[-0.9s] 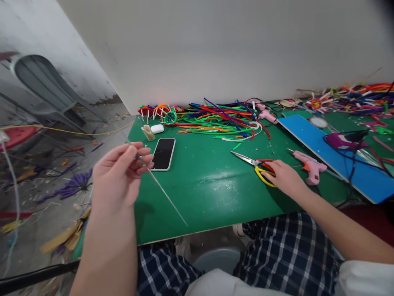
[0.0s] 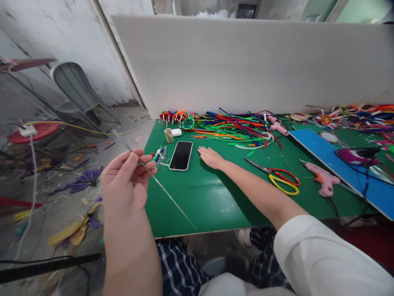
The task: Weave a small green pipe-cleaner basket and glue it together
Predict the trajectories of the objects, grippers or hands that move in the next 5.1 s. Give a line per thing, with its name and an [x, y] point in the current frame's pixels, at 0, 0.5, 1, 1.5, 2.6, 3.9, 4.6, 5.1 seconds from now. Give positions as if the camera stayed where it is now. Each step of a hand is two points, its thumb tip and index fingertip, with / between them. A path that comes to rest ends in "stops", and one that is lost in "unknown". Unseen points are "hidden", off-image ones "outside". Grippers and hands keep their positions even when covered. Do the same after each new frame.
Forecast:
long thin translucent strip: [155, 178] [149, 182] [146, 182] [154, 187] [149, 189] [133, 188] [121, 192] [128, 192]
left hand: [137, 155]/[140, 152] [135, 159]/[136, 156] [134, 160]/[133, 157] [138, 160]/[139, 157] [129, 160]/[132, 157] [114, 165]/[120, 160] [97, 168]/[103, 162] [102, 167]/[108, 163]
right hand: [202, 155]/[198, 150] [215, 160]/[213, 153] [211, 165]/[215, 156] [222, 161]/[223, 157] [203, 177]/[198, 178] [212, 181]/[210, 170] [195, 218]/[185, 183] [138, 185]/[136, 167]

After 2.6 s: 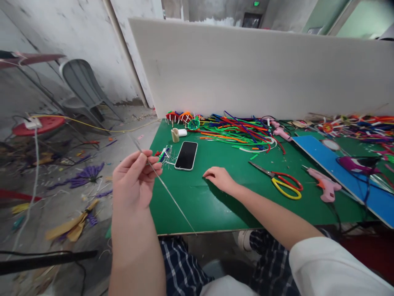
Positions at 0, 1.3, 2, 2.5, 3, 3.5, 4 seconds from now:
long thin translucent strip: [164, 184] [150, 182] [138, 185] [144, 185] [136, 190] stops
left hand: [146, 155]/[149, 153] [134, 159]/[138, 155] [118, 161]/[123, 156] [122, 160]/[126, 157] [113, 164]/[118, 160] [114, 164]/[120, 160] [116, 163]/[121, 161]
right hand: [208, 177]/[203, 178] [218, 181]/[215, 171] [201, 216]/[192, 182] [146, 181]/[144, 164] [164, 182]/[168, 192] [183, 170]/[178, 162] [189, 159]/[181, 148]

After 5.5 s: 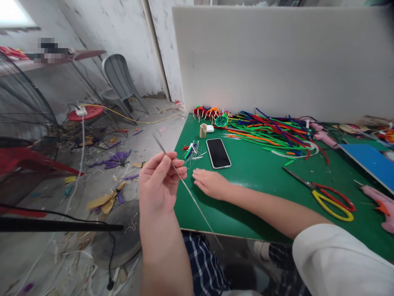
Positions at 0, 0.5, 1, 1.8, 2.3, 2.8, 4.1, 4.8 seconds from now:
long thin translucent strip: [187, 188] [187, 189] [187, 187] [188, 180] [189, 181] [189, 181] [188, 184] [196, 182]
left hand: [169, 156]/[172, 155] [171, 158]/[174, 155] [171, 158]/[175, 156] [178, 156]/[180, 155] [177, 157]/[180, 156] [177, 157]/[180, 155] [174, 157]/[176, 155] [183, 153]/[185, 152]
right hand: [195, 182]/[191, 176] [202, 159]/[202, 160] [204, 153]/[199, 150] [229, 134]/[225, 130] [222, 136]/[218, 133] [209, 141]/[208, 143] [201, 153]/[197, 156] [224, 152]/[219, 151]

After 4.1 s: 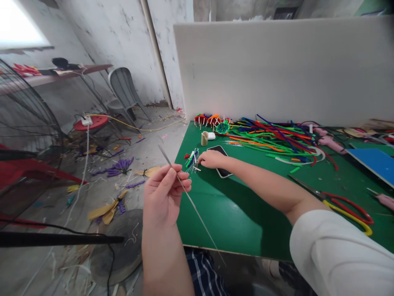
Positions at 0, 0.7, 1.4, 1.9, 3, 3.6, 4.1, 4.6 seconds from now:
long thin translucent strip: [190, 200] [198, 196] [217, 191] [220, 189] [218, 188] stops
left hand: [175, 171]/[177, 168] [185, 166]/[187, 164] [210, 163]/[210, 162] [216, 164]/[215, 165] [213, 162]/[212, 162] [215, 163]/[214, 163] [213, 162]/[212, 162] [209, 161]/[209, 160]
right hand: [203, 161]/[199, 164] [227, 160]/[221, 159] [235, 160]/[230, 156] [226, 164]/[222, 158] [230, 180]/[222, 172] [233, 175]/[228, 162] [229, 175]/[223, 167] [236, 153]/[231, 147]

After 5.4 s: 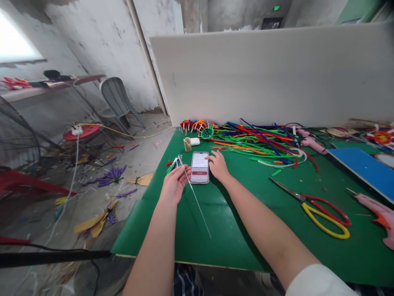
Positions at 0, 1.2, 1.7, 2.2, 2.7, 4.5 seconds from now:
long thin translucent strip: [195, 196] [195, 196] [195, 195] [226, 183] [280, 220] [263, 232]
left hand: [185, 168]/[187, 166] [186, 168]/[188, 166] [187, 168]/[190, 166] [228, 173]/[224, 166] [280, 184]/[271, 178] [256, 194]/[253, 195]
right hand: [212, 162]/[205, 159] [214, 163]/[205, 165] [216, 162]/[207, 163] [232, 187]/[224, 185] [284, 225]/[273, 217] unknown

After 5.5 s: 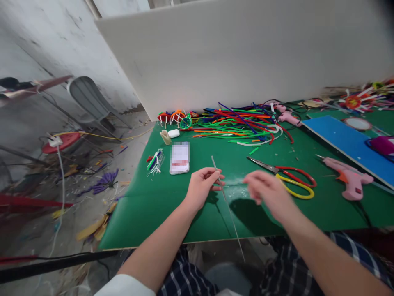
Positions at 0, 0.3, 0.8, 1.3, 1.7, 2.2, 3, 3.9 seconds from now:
long thin translucent strip: [227, 206] [228, 205] [227, 205] [227, 205] [227, 205] [228, 203] [230, 203] [249, 190]
short white strip: hidden [220, 164] [216, 163] [217, 163] [217, 163] [216, 163] [216, 164] [206, 161]
left hand: [221, 172]/[222, 172] [225, 175]/[226, 175] [222, 173]/[222, 173] [223, 173]/[223, 173] [224, 174]/[223, 173] [223, 173]/[223, 172] [222, 172]/[222, 172] [210, 157]/[210, 159]

